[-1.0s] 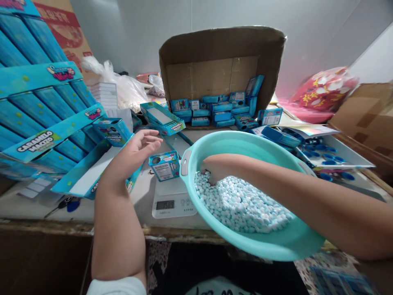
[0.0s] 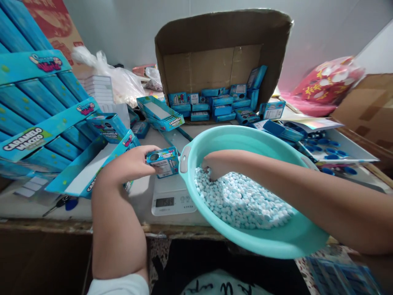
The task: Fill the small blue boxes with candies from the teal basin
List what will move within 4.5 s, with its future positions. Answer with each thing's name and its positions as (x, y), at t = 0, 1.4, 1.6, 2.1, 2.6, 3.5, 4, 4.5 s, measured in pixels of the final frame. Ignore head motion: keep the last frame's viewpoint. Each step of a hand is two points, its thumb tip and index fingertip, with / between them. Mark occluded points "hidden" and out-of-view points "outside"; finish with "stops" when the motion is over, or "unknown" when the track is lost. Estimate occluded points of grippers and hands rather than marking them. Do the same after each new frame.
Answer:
small blue candy box: (163, 162) (189, 141) (193, 143) (167, 156) (168, 159) stops
teal plastic basin: (252, 190) (252, 190) (252, 190) (252, 190) (252, 190) (252, 190) (256, 186) (257, 180)
left hand: (163, 170)/(167, 158) (181, 152)/(194, 142) (182, 153)/(193, 135) (165, 162)/(162, 150) (157, 136)/(158, 124) (145, 125)/(161, 129) (151, 128)/(163, 132) (161, 130)/(168, 134)
right hand: (213, 181)/(207, 174) (213, 180)/(208, 175) (213, 180)/(208, 175) (214, 180)/(207, 175) (214, 180)/(207, 176) (214, 182)/(208, 176) (217, 175)/(211, 169) (222, 170)/(219, 165)

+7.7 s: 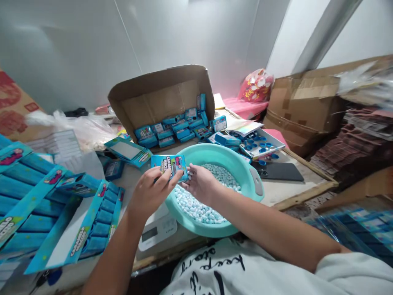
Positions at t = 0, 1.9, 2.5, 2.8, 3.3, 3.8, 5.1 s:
small blue candy box: (170, 167) (146, 199) stops
right hand: (188, 165)/(180, 167) (217, 199)/(221, 204) (220, 200)/(223, 204) (221, 200)/(222, 205) (220, 200)/(221, 205) (221, 205)/(223, 207) (221, 206)/(222, 208)

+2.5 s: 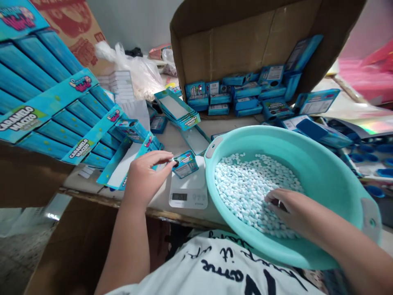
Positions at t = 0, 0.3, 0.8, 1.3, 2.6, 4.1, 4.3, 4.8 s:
small blue candy box: (185, 165) (185, 165) (185, 165) (185, 165) (185, 165) (185, 165) (183, 164) (109, 142)
left hand: (172, 163)/(173, 159) (174, 165)/(176, 162) (178, 164)/(182, 157) (253, 219)/(249, 215) (177, 165)/(187, 164) (164, 160)/(160, 147) (183, 168)/(177, 146) (109, 133)/(99, 142)
right hand: (267, 203)/(269, 208) (269, 203)/(267, 208) (268, 203)/(266, 207) (267, 208)/(267, 210) (268, 210)/(268, 213) (266, 211)/(263, 209) (265, 211)/(261, 208) (264, 211)/(260, 207)

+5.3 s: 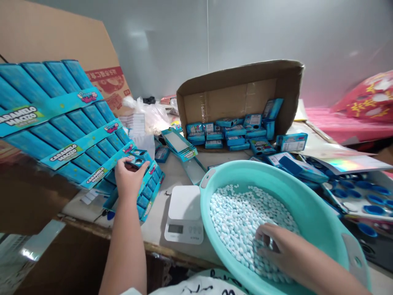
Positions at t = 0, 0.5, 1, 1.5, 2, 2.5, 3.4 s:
small blue candy box: (302, 170) (302, 170) (302, 168) (261, 190) (223, 172) (214, 174) (215, 174)
left hand: (148, 162)/(132, 161) (152, 169)/(137, 159) (152, 175)/(145, 178) (218, 189)/(216, 176) (232, 184)/(219, 173) (223, 182)/(213, 175) (224, 183)/(214, 174)
right hand: (263, 248)/(259, 244) (265, 249)/(261, 246) (291, 157)/(307, 155) (258, 217)/(262, 160) (227, 187)/(221, 180) (228, 241)/(214, 219) (222, 234)/(218, 204)

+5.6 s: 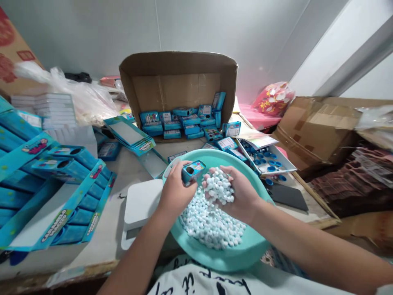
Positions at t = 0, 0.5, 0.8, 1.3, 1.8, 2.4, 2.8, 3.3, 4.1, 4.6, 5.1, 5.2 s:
small blue candy box: (193, 171) (199, 192) (200, 191) (201, 193) (203, 195) (202, 196) (203, 196) (202, 191) (199, 189) (190, 177) stops
handful of white and blue candies: (219, 186) (214, 172) (215, 172) (216, 173) (218, 177) (215, 182) (213, 186) (211, 182) hidden hidden hidden hidden
left hand: (194, 182)/(193, 164) (204, 200)/(208, 189) (204, 199)/(210, 188) (209, 200)/(211, 186) (213, 202)/(214, 184) (212, 200)/(214, 185) (215, 203)/(216, 185) (213, 200)/(211, 188) (207, 190)/(206, 175) (199, 182)/(191, 167) stops
right hand: (218, 168)/(212, 170) (220, 154)/(213, 154) (220, 155)/(212, 156) (220, 156)/(215, 161) (223, 156)/(219, 166) (221, 158)/(213, 169) (217, 161)/(210, 171) (224, 157)/(211, 167) (204, 182)/(203, 187) (219, 190)/(226, 194) unknown

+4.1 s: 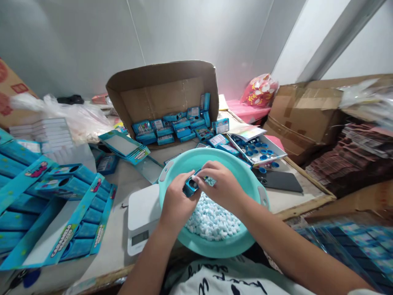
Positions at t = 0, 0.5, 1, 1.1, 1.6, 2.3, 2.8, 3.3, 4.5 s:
small blue candy box: (192, 186) (184, 177) (182, 176) (181, 176) (168, 174) (171, 173) (180, 171) (175, 171) (194, 187)
left hand: (200, 186)/(198, 172) (192, 180)/(184, 167) (191, 178)/(182, 166) (190, 178)/(181, 166) (176, 174)/(161, 163) (178, 176)/(164, 164) (187, 173)/(179, 160) (182, 171)/(172, 160) (205, 192)/(206, 183)
right hand: (195, 178)/(195, 184) (214, 185)/(223, 188) unknown

